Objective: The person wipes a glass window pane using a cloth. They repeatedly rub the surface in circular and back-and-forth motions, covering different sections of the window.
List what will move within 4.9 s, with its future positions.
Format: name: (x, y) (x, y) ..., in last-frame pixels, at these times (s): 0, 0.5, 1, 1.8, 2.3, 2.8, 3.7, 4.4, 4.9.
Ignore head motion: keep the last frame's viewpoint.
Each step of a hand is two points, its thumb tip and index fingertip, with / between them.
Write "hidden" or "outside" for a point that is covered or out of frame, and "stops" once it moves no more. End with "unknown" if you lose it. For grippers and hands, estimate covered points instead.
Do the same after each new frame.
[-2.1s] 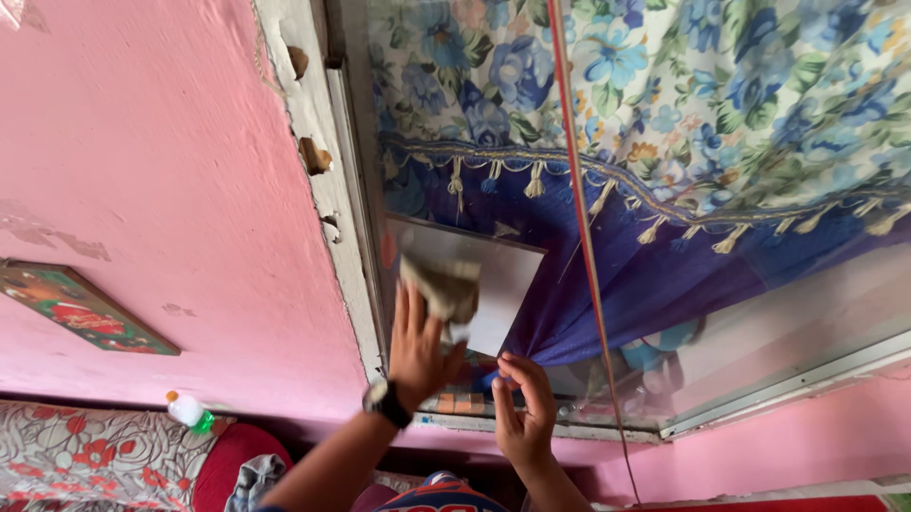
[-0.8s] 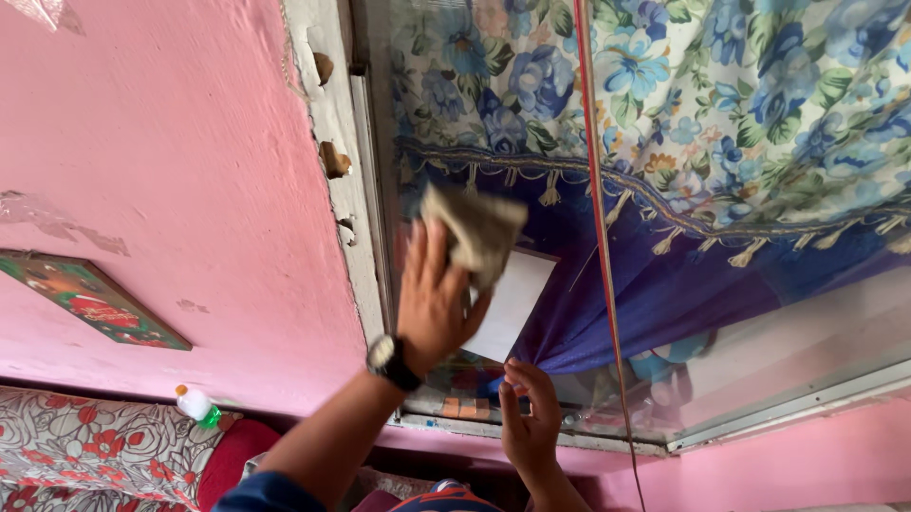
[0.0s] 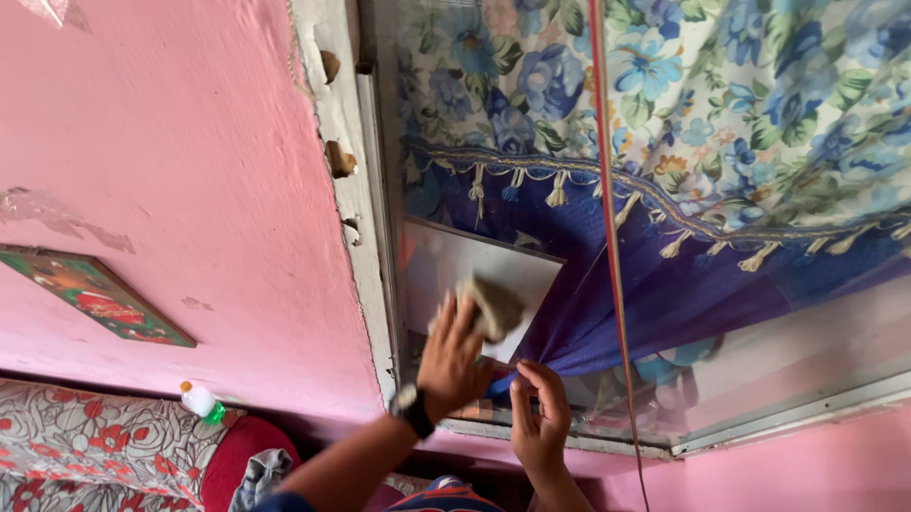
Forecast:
folded beige cloth: (492, 307) (498, 265) (495, 255) (665, 237) (653, 262) (640, 281) (476, 275) (530, 289) (471, 276)
left hand: (490, 354)/(485, 319) (486, 317)/(486, 281) (419, 286)/(422, 273) (384, 287)/(370, 291) (386, 289)/(371, 287) (390, 293)/(373, 287) (396, 289)/(388, 281) (401, 287)/(397, 281) (401, 284)/(396, 282)
right hand: (516, 382)/(520, 365) (484, 360)/(521, 326) (471, 291)/(515, 266) (592, 242)/(644, 243) (589, 251)/(616, 254) (585, 270)/(597, 278) (465, 287)/(486, 268) (516, 291)/(540, 275) (476, 288)/(495, 275)

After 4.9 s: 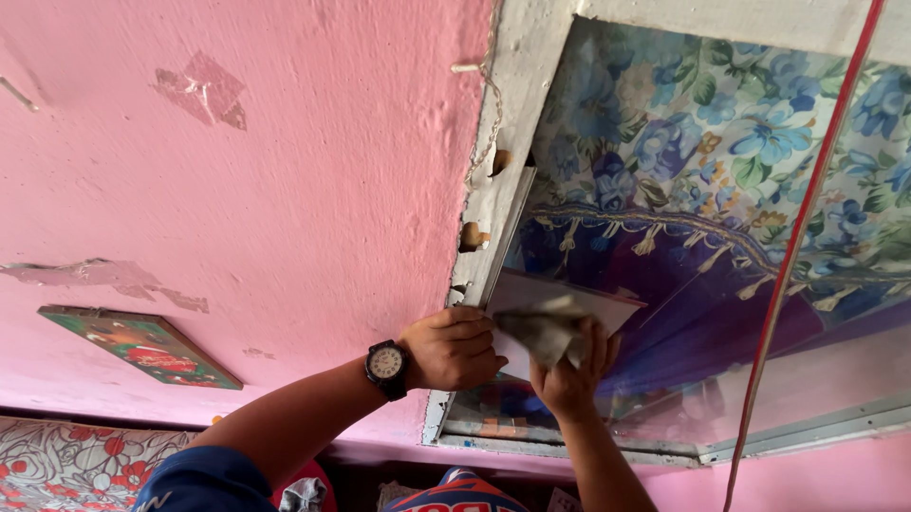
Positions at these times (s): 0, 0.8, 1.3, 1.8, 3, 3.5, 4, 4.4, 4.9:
folded beige cloth: (545, 333) (707, 325) (558, 350) (561, 337) (662, 345) (802, 396) (796, 393) (511, 355) (541, 358)
left hand: (498, 358)/(492, 356) (497, 360)/(494, 357) (500, 358)/(494, 354) (504, 356)/(489, 355) (513, 420)/(497, 340) (491, 416)/(467, 339) (495, 437)/(491, 370) (511, 422)/(505, 384) (550, 402)/(547, 368)
right hand: (547, 343)/(574, 336) (651, 334)/(694, 331) (554, 357)/(579, 354) (556, 346)/(603, 332) (627, 355)/(642, 352) (748, 380)/(747, 388) (745, 383)/(749, 385) (534, 381)/(546, 369) (687, 465)/(696, 459)

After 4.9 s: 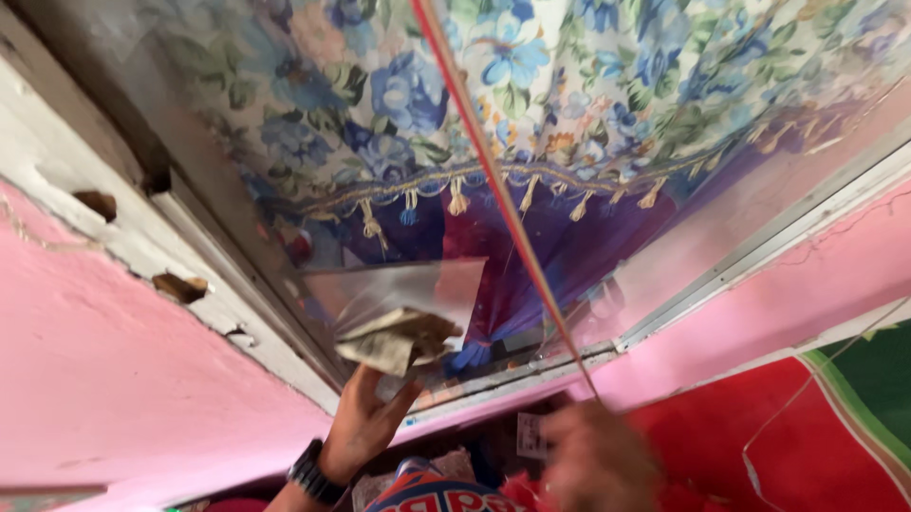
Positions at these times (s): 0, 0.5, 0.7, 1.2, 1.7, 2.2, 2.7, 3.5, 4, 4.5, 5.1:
folded beige cloth: (397, 341) (473, 277) (504, 266) (774, 208) (782, 223) (637, 286) (552, 307) (601, 308) (578, 208) (405, 323) (392, 305)
left hand: (419, 382)/(409, 347) (501, 338)/(495, 297) (465, 343)/(460, 307) (388, 340)/(387, 322) (382, 341)/(385, 330) (376, 352)/(373, 336) (399, 366)/(393, 348) (393, 382)/(387, 362) (408, 387)/(402, 364) (429, 363)/(425, 345) (394, 347)/(399, 329)
right hand: (537, 402)/(542, 394) (482, 318)/(495, 269) (506, 294)/(527, 257) (730, 215)/(772, 204) (750, 234)/(793, 219) (621, 288)/(620, 289) (563, 310)/(569, 302) (584, 310)/(584, 305) (554, 254)/(584, 230) (455, 329)/(452, 309) (413, 393)/(412, 368)

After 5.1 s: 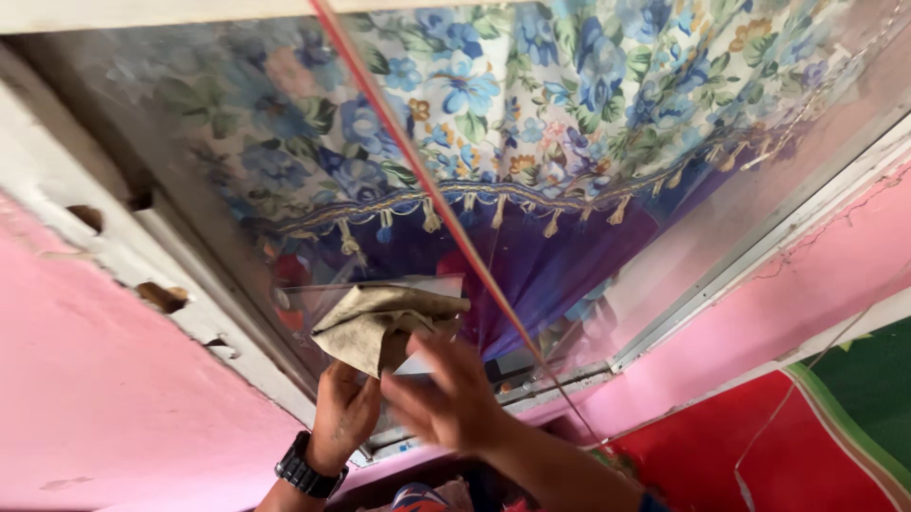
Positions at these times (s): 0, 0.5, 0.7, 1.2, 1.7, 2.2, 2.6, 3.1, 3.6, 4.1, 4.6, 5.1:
folded beige cloth: (382, 326) (510, 262) (590, 237) (366, 178) (366, 348) (529, 275) (376, 371) (520, 294) (585, 307) (430, 360) (551, 338) (378, 390)
left hand: (382, 365)/(388, 348) (356, 421)/(353, 399) (345, 436)/(343, 414) (334, 459)/(335, 439) (328, 488)/(332, 469) (319, 502)/(325, 482) (325, 506)/(330, 488) (349, 483)/(352, 467) (370, 467)/(369, 450) (420, 442)/(419, 426) (424, 434)/(420, 415) (394, 413)/(394, 403)
right hand: (398, 406)/(395, 381) (491, 283)/(526, 267) (538, 259)/(581, 245) (335, 243)/(365, 211) (337, 370)/(355, 355) (472, 298)/(489, 296) (357, 388)/(368, 367) (476, 320)/(487, 323) (542, 321)/(548, 315) (448, 369)/(449, 355) (518, 349)/(538, 341) (414, 409)/(405, 385)

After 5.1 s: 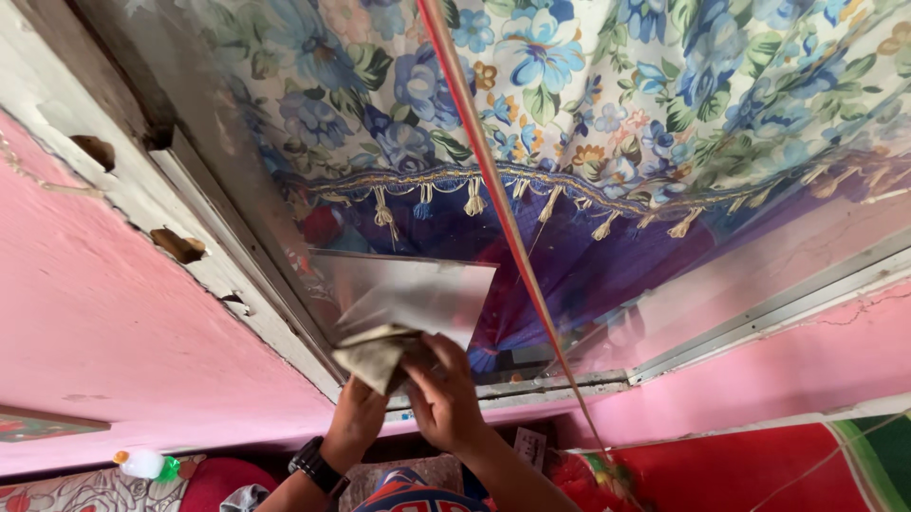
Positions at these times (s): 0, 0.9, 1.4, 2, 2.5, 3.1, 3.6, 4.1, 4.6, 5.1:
folded beige cloth: (379, 354) (479, 273) (418, 361) (433, 273) (488, 320) (503, 313) (446, 309) (539, 276) (594, 264) (488, 289)
left hand: (390, 380)/(392, 369) (469, 303)/(487, 305) (415, 363)/(419, 365) (424, 311)/(435, 305) (389, 368)/(384, 344) (383, 354)/(374, 326) (373, 362)/(361, 329) (361, 370)/(348, 330) (346, 376)/(338, 336) (339, 379)/(333, 337)
right hand: (411, 385)/(408, 358) (710, 404)/(720, 384) (440, 404)/(447, 378) (425, 321)/(456, 293) (482, 334)/(516, 313) (486, 315)/(521, 305) (441, 315)/(469, 313) (492, 301)/(536, 295) (536, 281)/(593, 275) (455, 310)/(503, 292)

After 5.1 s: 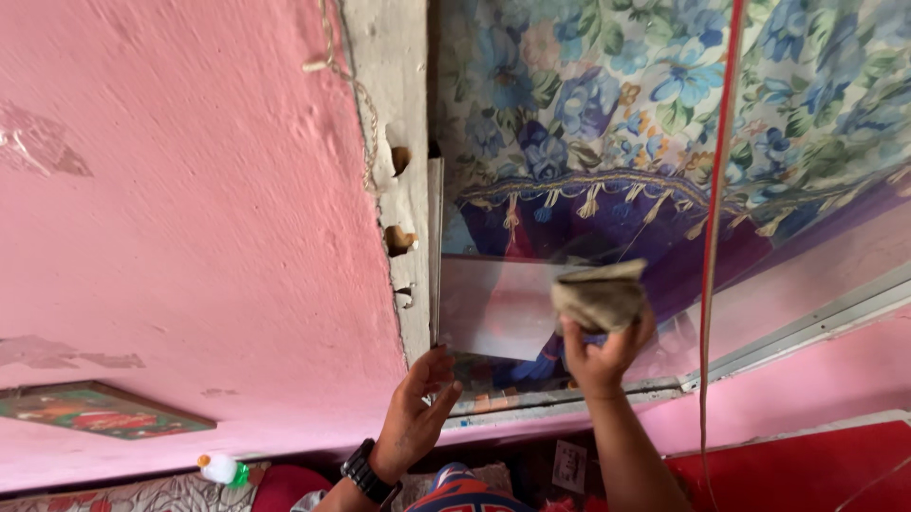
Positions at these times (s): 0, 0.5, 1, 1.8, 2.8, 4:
folded beige cloth: (599, 296) (643, 238) (672, 289) (685, 295) (669, 258) (677, 247)
left hand: (458, 385)/(445, 347) (463, 385)/(445, 343) (475, 381)/(448, 333) (484, 375)/(458, 334) (482, 376)/(459, 339) (476, 382)/(455, 341)
right hand: (565, 317)/(617, 298) (586, 271)/(634, 260) (636, 295)/(669, 279) (652, 305)/(693, 297) (614, 279)/(647, 269) (615, 269)/(655, 265)

